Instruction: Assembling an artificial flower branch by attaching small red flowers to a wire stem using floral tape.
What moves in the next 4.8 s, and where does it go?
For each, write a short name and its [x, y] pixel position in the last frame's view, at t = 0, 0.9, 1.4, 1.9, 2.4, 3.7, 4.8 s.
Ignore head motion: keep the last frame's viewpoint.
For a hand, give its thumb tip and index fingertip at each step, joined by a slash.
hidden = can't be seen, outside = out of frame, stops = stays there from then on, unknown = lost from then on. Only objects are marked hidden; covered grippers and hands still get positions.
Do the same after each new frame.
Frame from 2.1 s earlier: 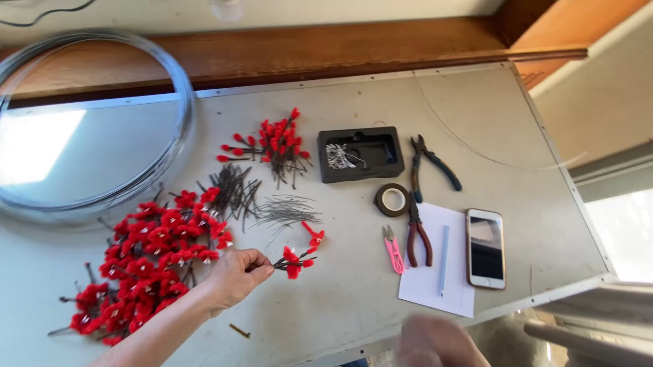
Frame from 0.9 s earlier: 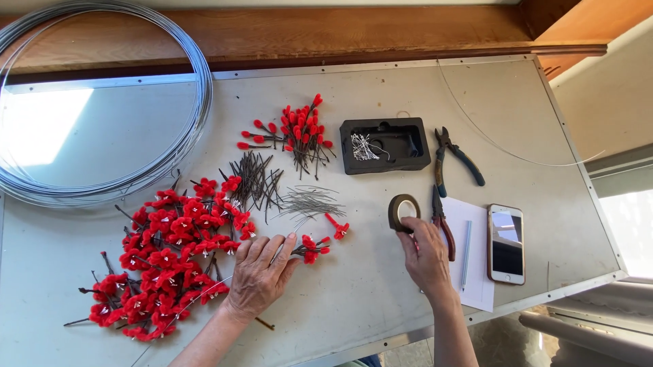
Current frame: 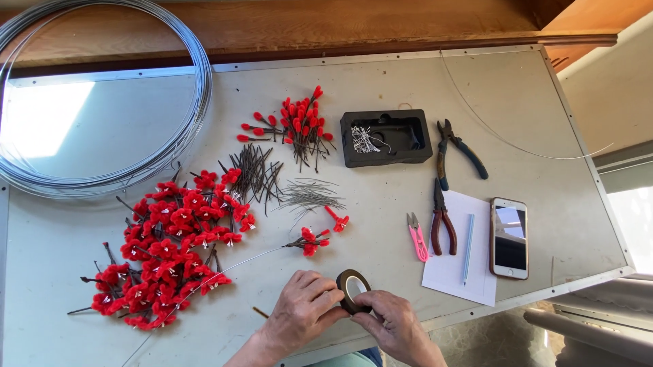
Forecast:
roll of brown floral tape: [354, 291] [389, 270] [426, 193] [421, 184] stops
single small red flower: [340, 222] [340, 222] [340, 222] [340, 222] [340, 222] [359, 200] [362, 222]
left hand: [352, 307]/[341, 297] [248, 285]/[248, 282] [215, 305]/[208, 299] [234, 312]/[227, 304] [338, 330]/[335, 331] [350, 212]/[348, 212] [362, 234]/[356, 217]
right hand: [353, 317]/[353, 304] [402, 277]/[388, 274] [432, 192]/[425, 200] [441, 187]/[423, 190] [336, 316]/[326, 297] [387, 239]/[384, 232] [361, 229]/[363, 228]

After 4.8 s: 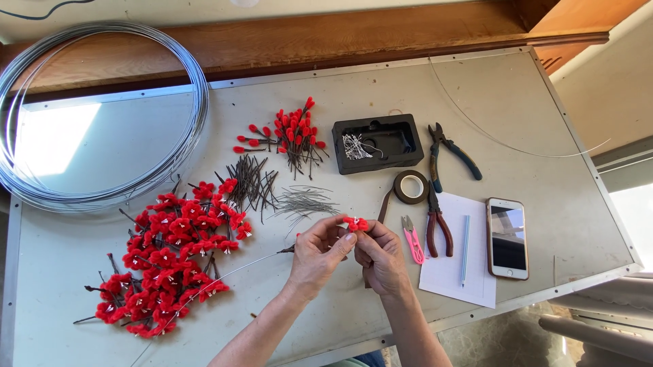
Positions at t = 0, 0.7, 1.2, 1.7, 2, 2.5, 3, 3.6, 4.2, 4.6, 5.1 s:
single small red flower: [355, 224] [353, 225] [359, 227] [341, 218] [354, 227] [354, 228] [353, 230] [352, 241] [346, 234] [350, 237] [342, 243]
left hand: [354, 236]/[349, 220] [350, 231]/[350, 228] [359, 235]/[356, 228] [342, 234]/[336, 224] [351, 240]/[348, 231] [348, 239]/[349, 233] [349, 239]/[349, 233] [354, 250]/[348, 246] [345, 237]/[351, 240] [347, 239]/[353, 244] [354, 256]/[347, 259]
right hand: [355, 232]/[357, 230] [355, 233]/[354, 234] [355, 232]/[354, 231] [357, 237]/[357, 237] [353, 234]/[354, 234] [356, 239]/[354, 233] [356, 237]/[354, 236] [351, 244]/[353, 245] [349, 242]/[349, 239] [347, 241]/[348, 238] [349, 248]/[348, 247]

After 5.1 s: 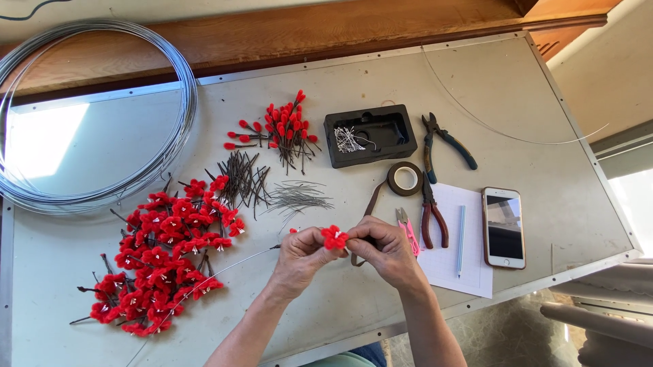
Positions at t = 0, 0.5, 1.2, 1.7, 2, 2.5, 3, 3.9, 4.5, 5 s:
single small red flower: [334, 238] [332, 233] [310, 206] [321, 196] [320, 198] [317, 195] [318, 194] [315, 190] [308, 199] [315, 189]
left hand: [346, 250]/[339, 254] [334, 237]/[338, 249] [316, 212]/[326, 220] [324, 202]/[330, 186] [323, 205]/[330, 190] [320, 201]/[323, 194] [315, 201]/[322, 198] [317, 198]/[322, 188] [315, 210]/[313, 201] [317, 205]/[322, 192]
right hand: [340, 243]/[339, 242] [336, 238]/[336, 234] [321, 211]/[324, 205] [325, 198]/[323, 202] [327, 203]/[324, 207] [321, 202]/[322, 207] [319, 199]/[323, 203] [319, 198]/[319, 204] [314, 208]/[313, 210] [316, 201]/[316, 203]

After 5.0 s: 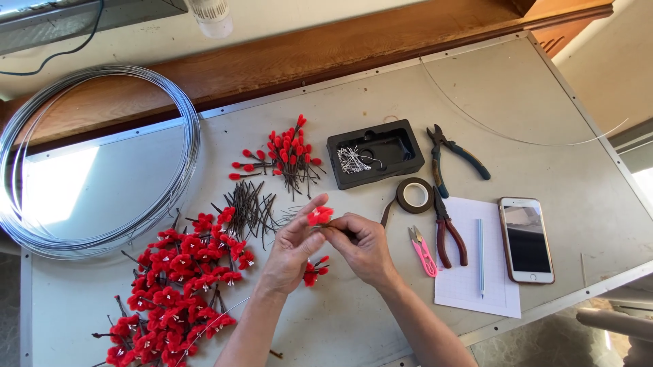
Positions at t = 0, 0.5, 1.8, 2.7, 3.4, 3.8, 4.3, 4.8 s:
single small red flower: [319, 216] [312, 224] [304, 254] [296, 250] [300, 246] [302, 255] [289, 278] [297, 289]
pink thread snips: [422, 252] [422, 252] [422, 252] [422, 252] [422, 252] [422, 252] [418, 246] [343, 346]
left hand: [323, 232]/[327, 219] [320, 235]/[322, 228] [303, 264]/[319, 257] [307, 259]/[312, 254] [307, 254]/[314, 246] [314, 266]/[316, 257] [301, 294]/[299, 297] [310, 303]/[310, 307]
right hand: [322, 229]/[321, 231] [316, 239]/[316, 241] [314, 272]/[315, 272] [306, 272]/[307, 273] [311, 272]/[313, 272] [311, 273]/[311, 269] [418, 249]/[421, 242] [351, 337]/[335, 342]

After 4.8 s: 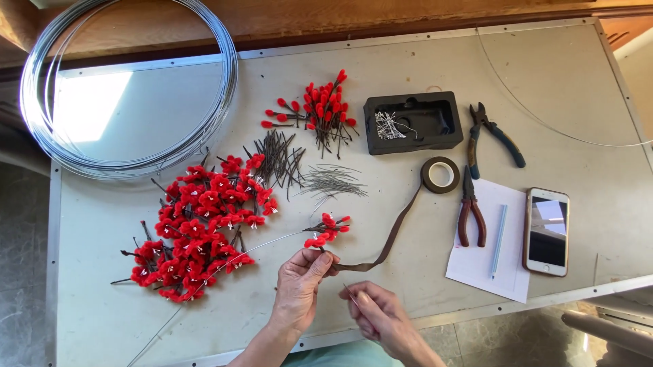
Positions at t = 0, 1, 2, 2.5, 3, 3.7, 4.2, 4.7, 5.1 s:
single small red flower: [316, 242] [312, 249] [295, 222] [298, 216] [301, 219] [301, 235] [311, 235] [324, 255] [308, 312]
pink thread snips: [354, 300] [351, 273] [423, 273] stops
left hand: [328, 257]/[327, 260] [325, 263]/[325, 262] [308, 236]/[306, 234] [312, 229]/[309, 229] [316, 230]/[313, 215] [319, 245]/[321, 244] [316, 246]/[324, 235] [335, 270]/[340, 243] [310, 307]/[319, 302]
right hand: [361, 294]/[345, 296] [356, 276]/[344, 280] [313, 269]/[322, 233] [317, 234]/[321, 231] [323, 236]/[323, 231] [327, 257]/[327, 253] [331, 260]/[333, 256] [343, 275]/[342, 271] [316, 313]/[321, 313]

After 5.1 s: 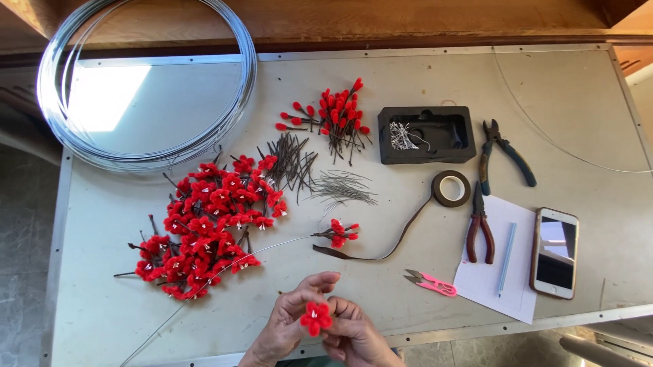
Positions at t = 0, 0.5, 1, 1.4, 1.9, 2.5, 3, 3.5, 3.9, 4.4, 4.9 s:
red flower branch on long wire stem: [338, 233] [338, 233] [338, 233] [338, 232] [355, 245] [333, 215] [262, 187] [252, 175] [306, 181] [335, 190] [348, 197]
single small red flower: [315, 318] [302, 300] [317, 313] [386, 194] [379, 175] [367, 181] stops
thin brown twig: hidden hidden hidden hidden hidden hidden hidden hidden [336, 200] [345, 208] [352, 209]
left hand: [319, 312]/[328, 308] [314, 309]/[317, 302] [319, 308]/[327, 303] [303, 243]/[308, 230] [315, 255]/[319, 261] [296, 235]/[306, 228] [235, 223]/[246, 213] [239, 210]/[247, 198] [283, 210]/[289, 202] [304, 219]/[314, 212] [323, 229]/[327, 219]
right hand: [321, 319]/[326, 319] [324, 315]/[327, 315] [330, 318]/[333, 317] [405, 211]/[407, 214] [404, 185]/[401, 185] [338, 238]/[337, 229] [291, 172]/[301, 169] [313, 154]/[316, 161] [332, 205]/[332, 199] [331, 220]/[330, 218] [337, 214]/[335, 215]

